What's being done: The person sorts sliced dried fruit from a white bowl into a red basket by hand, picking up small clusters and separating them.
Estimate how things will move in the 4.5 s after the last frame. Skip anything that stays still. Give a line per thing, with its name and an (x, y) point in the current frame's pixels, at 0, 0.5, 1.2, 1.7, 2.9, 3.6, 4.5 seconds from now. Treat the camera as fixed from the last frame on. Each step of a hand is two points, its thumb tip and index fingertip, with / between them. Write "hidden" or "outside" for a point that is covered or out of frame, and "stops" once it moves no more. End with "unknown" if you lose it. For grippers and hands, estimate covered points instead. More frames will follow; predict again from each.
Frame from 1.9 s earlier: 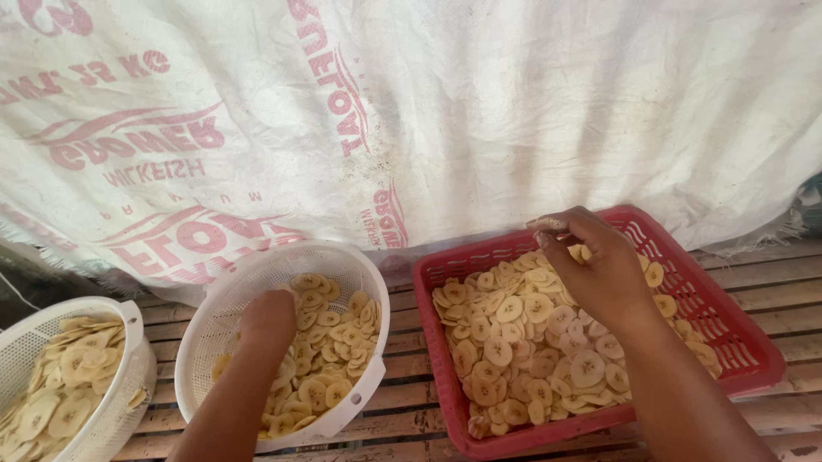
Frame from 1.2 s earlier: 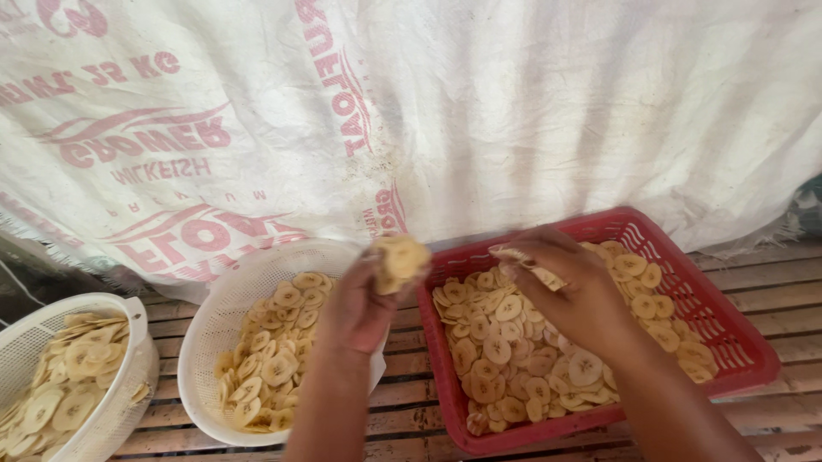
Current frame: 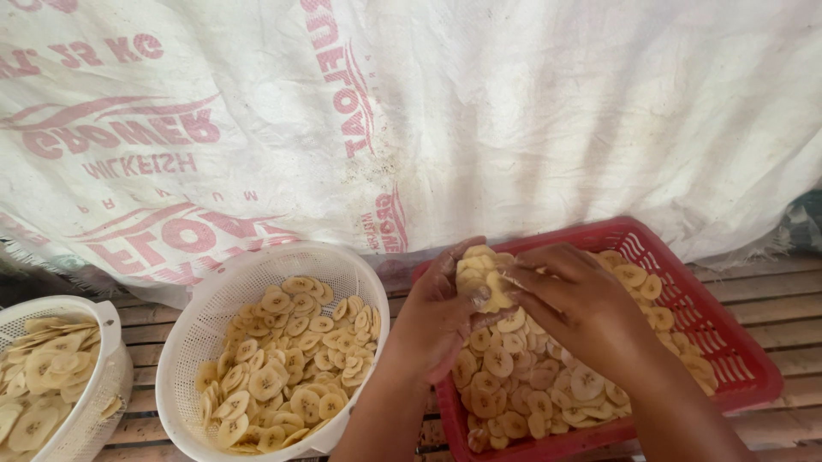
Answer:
handful of banana slices: (485, 277) (492, 288) (495, 289) (499, 292) (494, 291) stops
left hand: (485, 292)/(485, 245) (494, 294)/(494, 252) (485, 293)/(493, 256) (491, 293)/(501, 261) (485, 278)/(494, 260) (482, 280)/(493, 254) (507, 312)/(502, 258)
right hand: (514, 298)/(508, 272) (513, 301)/(511, 271) (546, 266)/(545, 249) (551, 267)/(546, 265) (550, 259)/(545, 247) (574, 247)/(575, 234) (517, 301)/(518, 268)

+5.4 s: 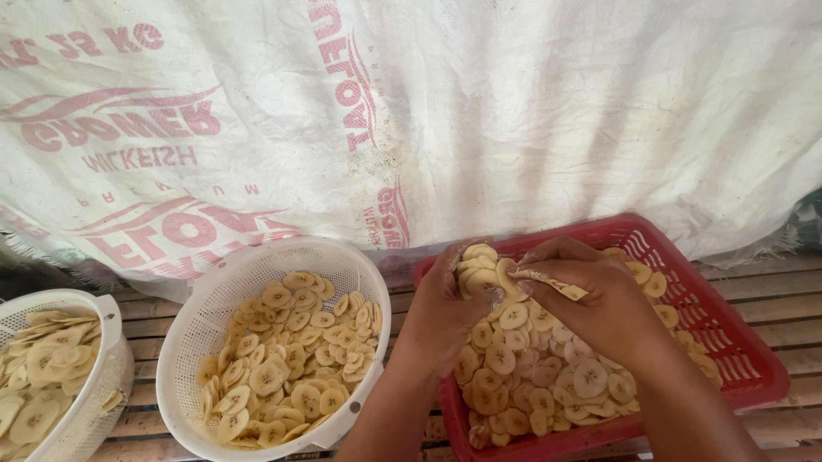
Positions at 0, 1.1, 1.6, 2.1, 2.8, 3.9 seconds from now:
left hand: (497, 295)/(491, 244) (491, 279)/(489, 252) (499, 276)/(496, 260) (489, 279)/(490, 258) (453, 248)/(483, 251) (480, 287)/(481, 240)
right hand: (525, 289)/(512, 265) (535, 278)/(527, 256) (545, 262)/(539, 242) (537, 275)/(528, 250) (574, 238)/(568, 225) (530, 297)/(505, 265)

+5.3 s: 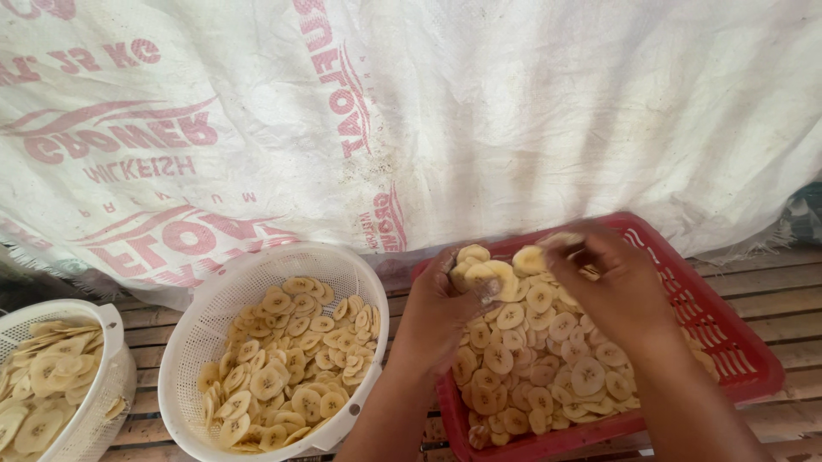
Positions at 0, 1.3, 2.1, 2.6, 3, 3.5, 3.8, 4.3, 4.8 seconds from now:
handful of banana slices: (483, 272) (493, 271) (476, 267) (460, 262) (464, 262) (477, 269) (484, 266) (497, 267) (505, 274)
left hand: (493, 283)/(490, 251) (489, 278)/(486, 240) (494, 286)/(479, 238) (478, 283)/(461, 227) (485, 286)/(464, 228) (497, 289)/(479, 236) (441, 253)/(476, 236) (455, 259)/(487, 237) (488, 285)/(494, 244)
right hand: (549, 262)/(545, 250) (547, 252)/(538, 236) (535, 264)/(532, 247) (517, 293)/(503, 267) (568, 245)/(561, 238) (519, 276)/(513, 261) (574, 237)/(571, 229) (508, 301)/(498, 269) (557, 246)/(549, 234)

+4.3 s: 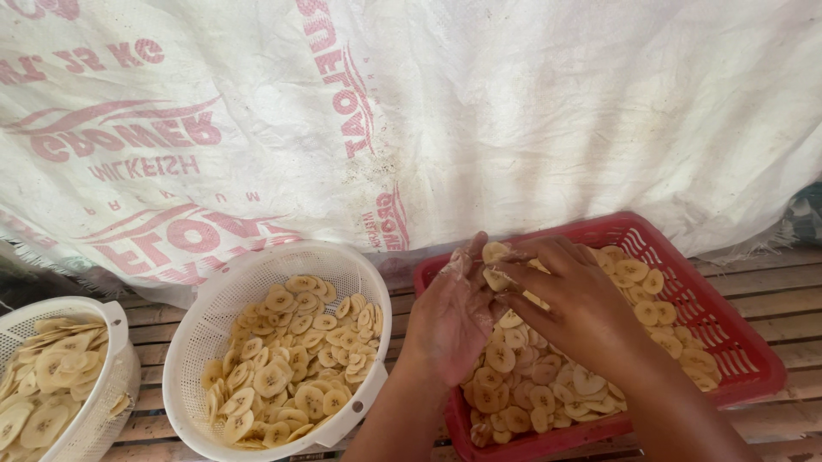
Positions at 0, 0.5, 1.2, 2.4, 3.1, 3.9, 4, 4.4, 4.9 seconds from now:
handful of banana slices: (497, 266) (506, 272) (491, 262) (500, 279) (503, 281) (511, 277) (506, 276) (501, 298) (503, 293)
left hand: (455, 257)/(487, 235) (488, 284)/(494, 242) (484, 276)/(473, 229) (491, 270)/(506, 261) (496, 277)/(510, 249) (494, 289)/(489, 240) (493, 284)/(486, 236) (491, 282)/(489, 245) (496, 311)/(475, 234)
right hand: (508, 299)/(498, 267) (558, 244)/(549, 231) (513, 293)/(506, 261) (528, 275)/(521, 256) (550, 267)/(544, 250) (541, 265)/(537, 243) (566, 248)/(567, 231) (557, 261)/(550, 243) (522, 309)/(506, 277)

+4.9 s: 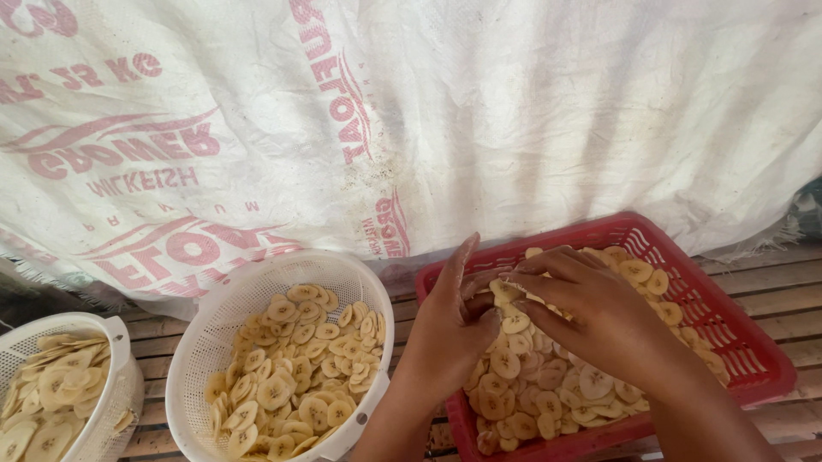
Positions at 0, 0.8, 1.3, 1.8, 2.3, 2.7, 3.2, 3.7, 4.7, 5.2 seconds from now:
handful of banana slices: (503, 296) (519, 279) (552, 261) hidden hidden hidden hidden hidden hidden hidden
small stack of banana slices: hidden hidden hidden hidden (275, 385) (288, 386) (292, 382) (360, 279) (505, 275) (499, 262)
left hand: (497, 315)/(474, 237) (491, 297)/(494, 252) (497, 319)/(494, 280) (288, 343)/(314, 322) (270, 405)/(275, 370) (274, 424)/(291, 368) (285, 408)/(296, 368) (375, 293)/(375, 287) (488, 271)/(524, 257) (478, 271)/(508, 252)
right hand: (524, 312)/(506, 280) (529, 283)/(525, 263) (567, 269)/(566, 248) (614, 231)/(607, 215) (611, 231)/(607, 215) (602, 235)/(600, 220) (595, 236)/(590, 223) (544, 270)/(529, 248) (517, 305)/(511, 264) (506, 302)/(500, 261)

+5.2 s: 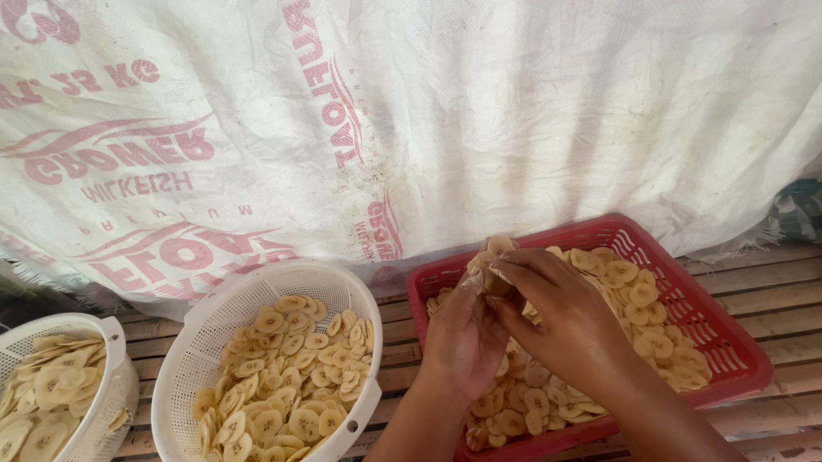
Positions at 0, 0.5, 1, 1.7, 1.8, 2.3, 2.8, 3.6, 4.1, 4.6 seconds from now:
left hand: (473, 274)/(502, 255) (477, 274)/(497, 239) (464, 263)/(491, 240) (486, 277)/(503, 242) (485, 273)/(502, 239) (516, 295)/(507, 239) (481, 274)/(495, 233) (481, 278)/(505, 251) (489, 278)/(504, 254) (502, 281)/(504, 263)
right hand: (499, 305)/(494, 264) (508, 298)/(507, 258) (532, 264)/(529, 249) (502, 291)/(511, 260) (506, 291)/(510, 260) (523, 282)/(513, 256) (586, 241)/(588, 225) (558, 262)/(558, 245) (545, 271)/(543, 257) (554, 261)/(549, 251)

